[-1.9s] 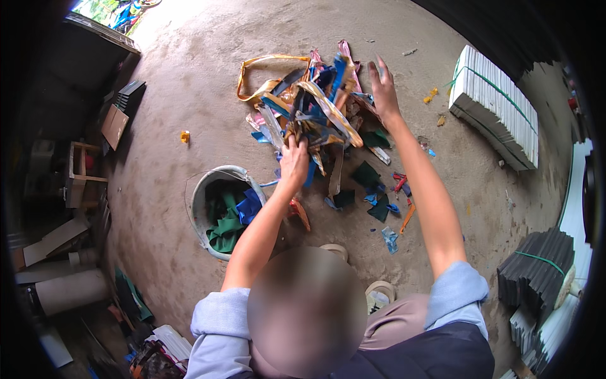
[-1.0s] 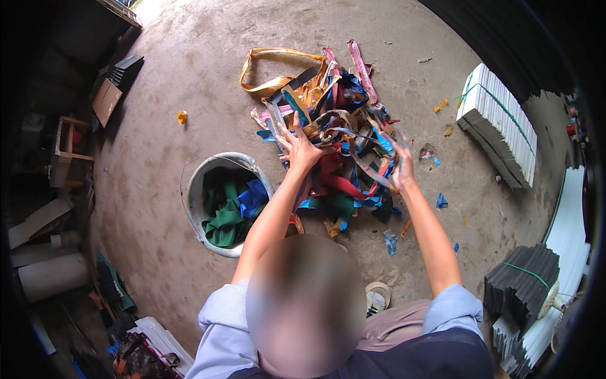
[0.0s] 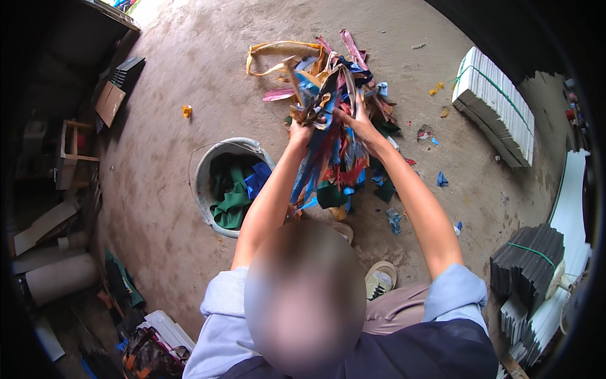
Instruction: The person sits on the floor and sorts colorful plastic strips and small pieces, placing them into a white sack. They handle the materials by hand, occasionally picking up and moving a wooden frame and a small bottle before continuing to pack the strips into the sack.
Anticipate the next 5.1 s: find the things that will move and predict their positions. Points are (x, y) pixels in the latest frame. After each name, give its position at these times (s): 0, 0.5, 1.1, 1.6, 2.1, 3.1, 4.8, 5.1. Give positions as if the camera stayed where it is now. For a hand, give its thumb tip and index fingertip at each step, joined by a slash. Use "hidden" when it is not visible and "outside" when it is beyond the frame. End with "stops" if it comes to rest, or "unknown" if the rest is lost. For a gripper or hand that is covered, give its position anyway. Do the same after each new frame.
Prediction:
bunch of colorful plastic strips: (331, 123) (390, 134) (385, 140) (380, 143) (400, 155) stops
small translucent bottle with black cap: hidden hidden hidden hidden hidden (494, 200) (498, 264) (525, 287)
left hand: (321, 119)/(315, 115) (390, 113)/(379, 72) (357, 130)/(357, 104) (329, 131)/(333, 125) (381, 126)/(379, 118) (475, 217)/(480, 187) (489, 275)/(490, 259) (511, 307)/(513, 286)
right hand: (334, 112)/(359, 92) (388, 82)/(438, 56) (388, 126)/(416, 92) (379, 134)/(389, 119) (413, 129)/(419, 121) (505, 203)/(497, 191) (502, 278)/(514, 265) (525, 303)/(537, 286)

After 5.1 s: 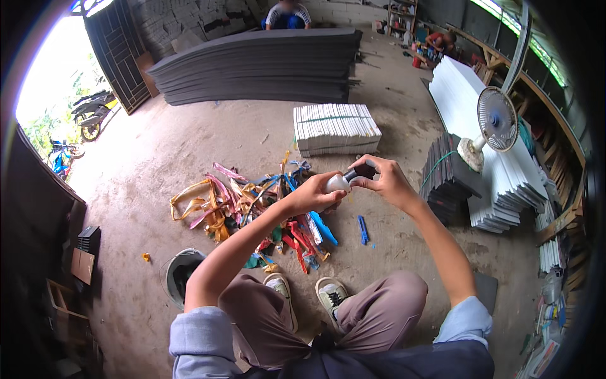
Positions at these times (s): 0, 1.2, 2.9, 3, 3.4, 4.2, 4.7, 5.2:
small translucent bottle with black cap: (342, 180) (332, 196) (331, 199) (334, 197) (337, 184) (383, 200) (395, 216) (386, 214)
left hand: (347, 196)/(344, 190) (333, 211)/(326, 199) (326, 210)/(319, 189) (322, 206)/(319, 188) (313, 187)/(312, 185) (274, 192)/(275, 188) (351, 227)/(344, 220) (357, 227)/(358, 219)
right hand: (352, 183)/(355, 170) (336, 176)/(340, 183) (333, 193)/(336, 188) (339, 189)/(340, 185) (354, 176)/(350, 173) (384, 200)/(388, 190) (395, 216)/(399, 210) (388, 219)/(390, 213)

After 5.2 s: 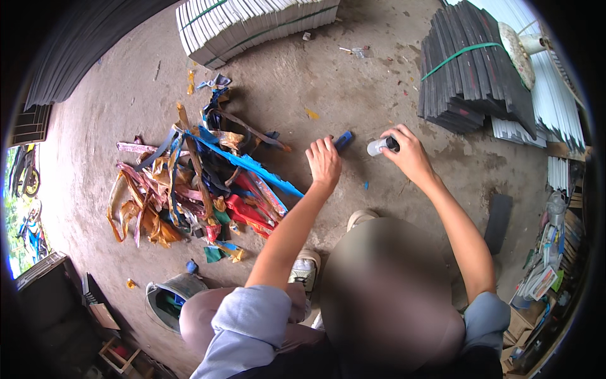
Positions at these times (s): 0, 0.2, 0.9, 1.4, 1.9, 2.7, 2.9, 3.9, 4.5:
small translucent bottle with black cap: (382, 146) (366, 121) outside outside outside hidden hidden hidden hidden
blue utility knife: (341, 142) (311, 122) (226, 17) (246, 3) (243, 6) (243, 6) (243, 6) hidden hidden
left hand: (332, 153)/(331, 139) (303, 137)/(300, 121) (232, 29)/(223, 24) (254, 22)/(242, 10) (154, 217)/(124, 200) outside outside (22, 240)/(24, 239) unknown
right hand: (384, 150)/(387, 138) (370, 127)/(369, 114) outside outside (297, 45)/(286, 38) unknown

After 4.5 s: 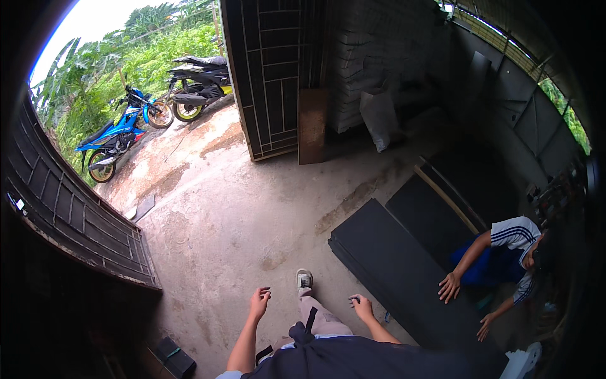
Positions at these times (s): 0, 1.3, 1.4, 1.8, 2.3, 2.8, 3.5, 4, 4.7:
white woven sack with red print: (379, 118) (379, 118) (379, 118) (379, 118) (372, 115) (378, 113) (363, 122) (358, 130) (280, 173)
left hand: (267, 293)/(267, 288) (330, 121)/(331, 122) (342, 119)/(342, 119) (359, 104)/(356, 105) (357, 109)/(352, 116) (368, 95)/(366, 100) (379, 109)/(376, 112) (382, 117)/(372, 125) (298, 162)/(300, 172)
right hand: (352, 300)/(349, 299) (376, 154)/(375, 153) (383, 150)/(381, 149) (402, 118)/(400, 118) (395, 90)/(395, 93) (391, 85)/(390, 92) (373, 92)/(368, 89) (363, 97)/(350, 94) (265, 132)/(249, 133)

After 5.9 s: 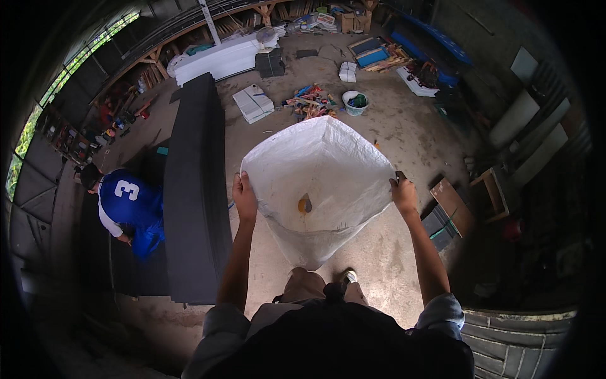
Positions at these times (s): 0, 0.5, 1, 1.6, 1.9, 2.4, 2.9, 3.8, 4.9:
white woven sack with red print: (315, 189) (290, 126) (269, 86) (249, 90) (253, 101) (261, 92) (300, 87) (301, 106) (301, 170)
left hand: (245, 172)/(251, 181) (231, 139)/(239, 146) (224, 99)/(226, 109) (221, 107)/(225, 115) (233, 110)/(236, 115) (244, 104)/(247, 109) (295, 90)/(297, 95) (305, 102)/(309, 99) (308, 157)/(308, 160)
right hand: (390, 182)/(395, 175) (338, 99)/(340, 93) (302, 62)/(301, 56) (274, 69)/(276, 64) (280, 84)/(284, 82) (289, 86)/(280, 77) (315, 89)/(300, 82) (302, 102)/(289, 98) (310, 135)/(298, 130)

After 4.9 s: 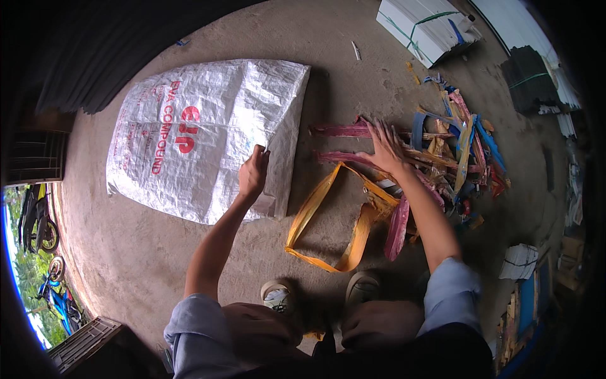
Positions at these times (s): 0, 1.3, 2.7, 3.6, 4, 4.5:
bunch of colorful plastic strips: (453, 152) (453, 152) (453, 152) (453, 152) (453, 152) (450, 167)
white woven sack with red print: (208, 139) (209, 159) (198, 160) (199, 162) (206, 154) (215, 148)
looped orange plastic strips: (336, 218) (352, 211) (283, 196) (283, 221) stops
long pink plastic strip: (398, 227) (398, 227) (324, 146) (305, 166) (304, 184) (312, 170)
left hand: (266, 153)/(260, 152) (255, 167)/(249, 165) (269, 171)/(261, 168) (260, 171)/(254, 168) (287, 194)/(277, 180) (292, 184)/(294, 170)
right hand: (361, 154)/(371, 121) (393, 183)/(382, 163) (331, 145)/(341, 145) (336, 166)/(332, 159) (330, 171)/(323, 161) (405, 181)/(427, 150)

